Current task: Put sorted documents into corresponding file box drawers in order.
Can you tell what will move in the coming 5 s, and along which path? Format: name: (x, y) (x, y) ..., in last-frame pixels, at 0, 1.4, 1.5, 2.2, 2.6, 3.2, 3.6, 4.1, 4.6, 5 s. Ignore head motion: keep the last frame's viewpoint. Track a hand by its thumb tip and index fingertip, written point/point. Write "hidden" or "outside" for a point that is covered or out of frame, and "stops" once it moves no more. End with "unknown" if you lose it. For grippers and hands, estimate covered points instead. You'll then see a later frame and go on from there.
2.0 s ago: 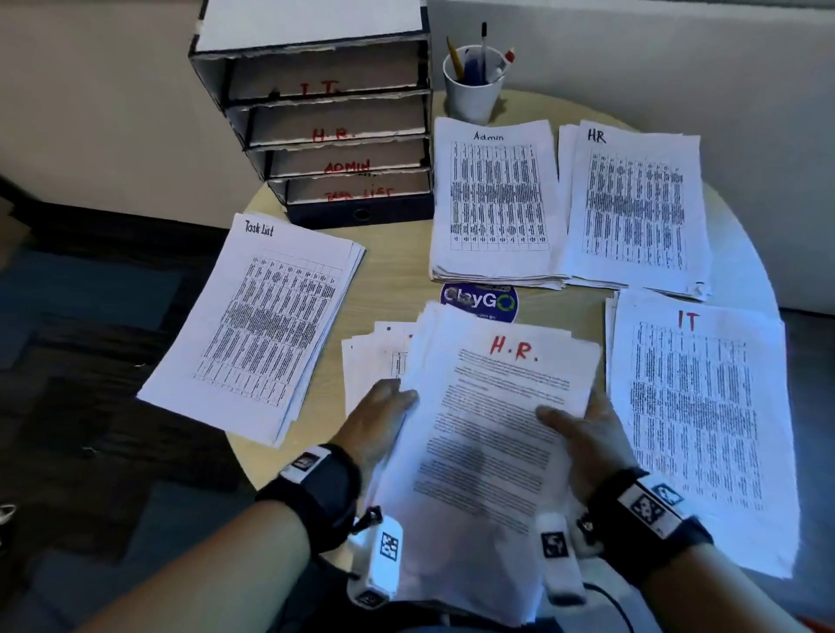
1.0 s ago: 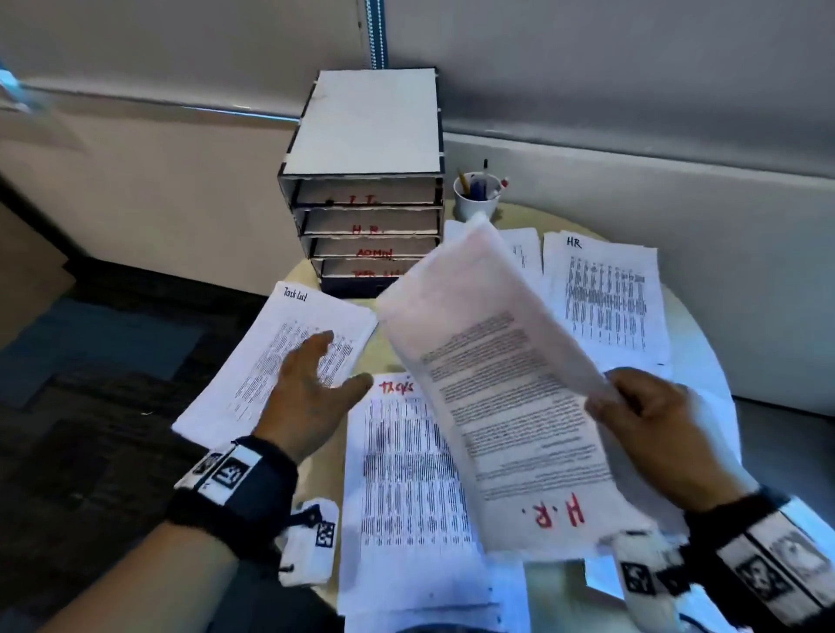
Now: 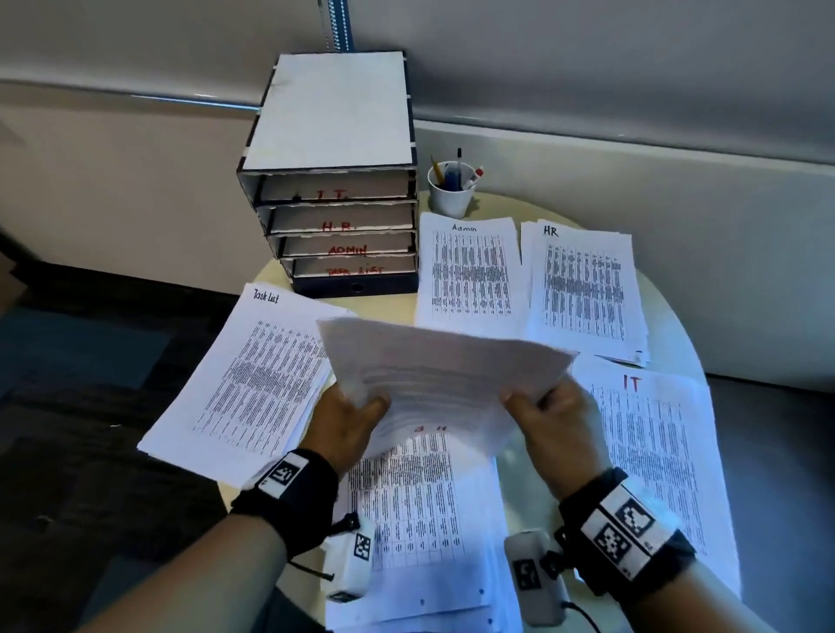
paper stack with red H.R. heading: (441, 378) (580, 296) (587, 292) stops
paper stack with red Task List heading: (415, 509) (415, 509) (415, 509) (442, 518) (475, 526) (499, 513) (495, 562) (492, 557) (487, 525) (483, 532)

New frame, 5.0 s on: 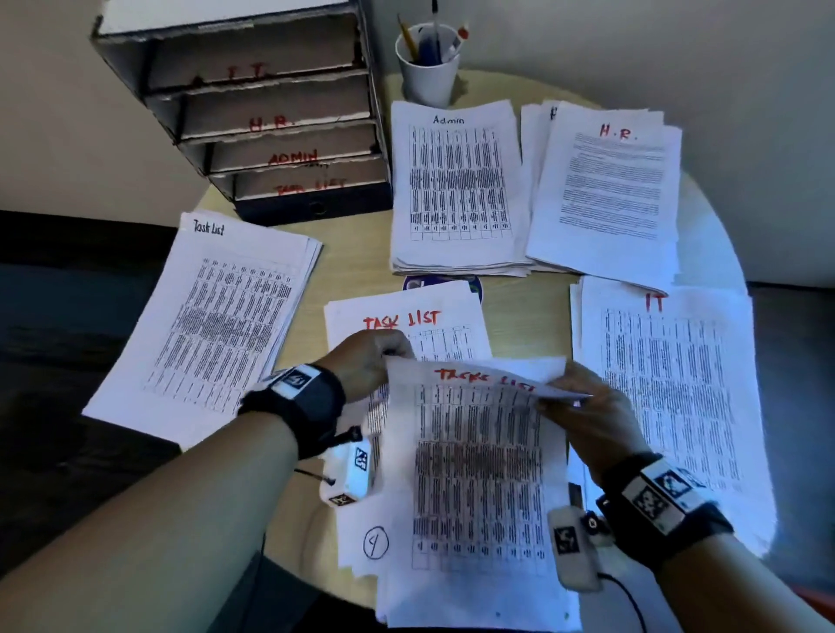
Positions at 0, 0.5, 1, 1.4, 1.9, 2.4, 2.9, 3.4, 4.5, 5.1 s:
paper stack with red Task List heading: (479, 476) (480, 476) (472, 464) (477, 463) (467, 422) (458, 429) (512, 296) (446, 351) (168, 328) (208, 336)
paper stack with IT heading: hidden hidden (444, 516) (444, 516) (444, 516) (444, 516) (444, 516) (444, 516) (444, 516) (410, 422)
left hand: (393, 375)/(406, 370) (380, 368)/(372, 313) (389, 346)/(399, 338) (354, 349)/(341, 312) (413, 387)/(390, 374) (406, 369)/(426, 369) (380, 335)/(379, 321) (345, 351)/(336, 320) (122, 404)/(144, 418) (320, 414)/(306, 392)
right hand: (532, 401)/(540, 397) (542, 405)/(546, 373) (514, 405)/(507, 388) (536, 404)/(537, 398) (544, 348)/(568, 321) (532, 381)/(512, 378) (618, 329)/(587, 318) (515, 377)/(534, 319) (466, 401)/(456, 364) (461, 497)/(512, 423)

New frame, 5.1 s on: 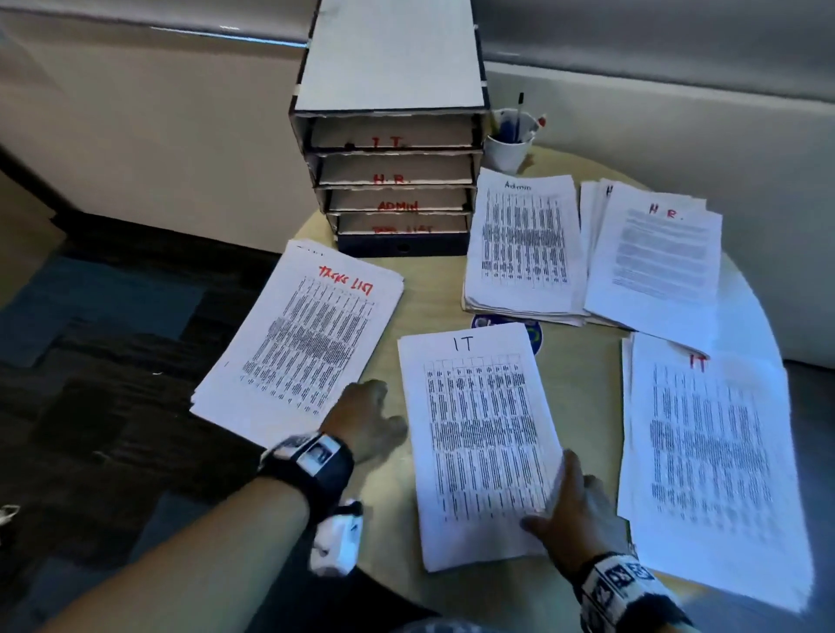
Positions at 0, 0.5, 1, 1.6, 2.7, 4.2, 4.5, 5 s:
paper stack with IT heading: (480, 441) (504, 457) (525, 470) (543, 496) (550, 506) (692, 474) (686, 480) (618, 508)
left hand: (406, 423)/(386, 404) (446, 408)/(438, 417) (461, 402)/(441, 396) (472, 426)/(466, 409) (416, 404)/(410, 373) (541, 443)/(558, 437) (550, 437)/(559, 439) (580, 431)/(604, 387)
right hand: (521, 515)/(569, 454) (556, 558)/(561, 556) (581, 414)/(590, 426) (627, 446)/(623, 451) (594, 452)/(591, 408) (747, 481)/(780, 496) (739, 505)/(750, 502) (618, 423)/(602, 418)

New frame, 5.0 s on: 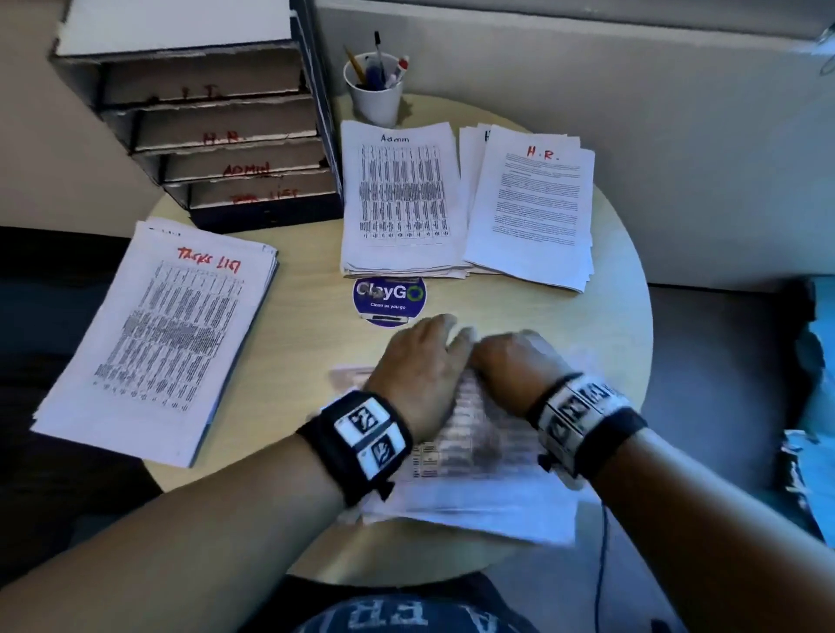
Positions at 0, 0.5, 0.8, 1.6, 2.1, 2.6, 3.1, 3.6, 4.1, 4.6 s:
paper stack with IT heading: (470, 450) (383, 399) (392, 361) (363, 354) (366, 342) (338, 254) (429, 372) (384, 416) (387, 403) (395, 284)
left hand: (443, 382)/(464, 335) (323, 413)/(325, 389) (316, 390)/(322, 367) (311, 334)/(314, 286) (304, 359)/(310, 331) (265, 293)/(293, 290) (256, 369)/(273, 317) (265, 424)/(271, 389) (272, 408)/(280, 381) (266, 267)/(215, 204)
right hand: (481, 368)/(469, 365) (454, 429)/(489, 414) (439, 379)/(477, 365) (418, 353)/(439, 314) (422, 386)/(434, 352) (505, 428)/(494, 375) (573, 374)/(573, 349) (517, 424)/(515, 400) (530, 405)/(519, 389) (490, 329)/(496, 309)

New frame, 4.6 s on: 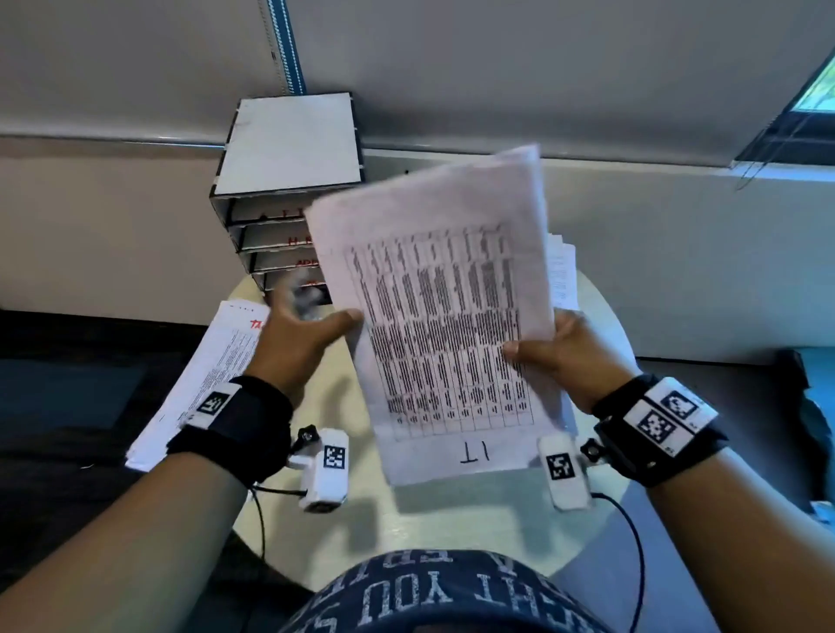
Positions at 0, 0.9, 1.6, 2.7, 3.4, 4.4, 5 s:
paper stack with IT heading: (437, 326) (435, 390) (417, 366) (316, 305) (315, 282) (298, 220) (293, 210)
left hand: (360, 312)/(324, 278) (372, 396)/(386, 375) (351, 355)/(367, 328) (240, 261)/(253, 246) (242, 254)/(258, 242) (258, 228)/(255, 230) unknown
right hand: (502, 354)/(506, 342) (483, 412)/(485, 394) (470, 401)/(464, 389) (373, 351)/(379, 334) (369, 329)/(372, 330) (402, 267)/(395, 284) unknown

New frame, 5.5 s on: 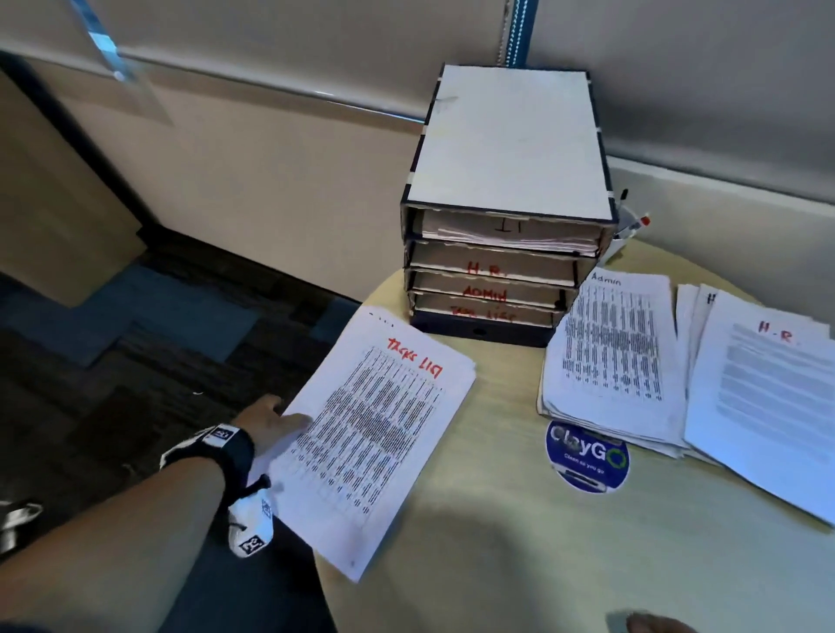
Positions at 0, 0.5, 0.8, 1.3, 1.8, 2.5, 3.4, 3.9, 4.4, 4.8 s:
paper stack with red Task List heading: (407, 545) (451, 631) outside (643, 579) outside (728, 582) outside outside outside (741, 586)

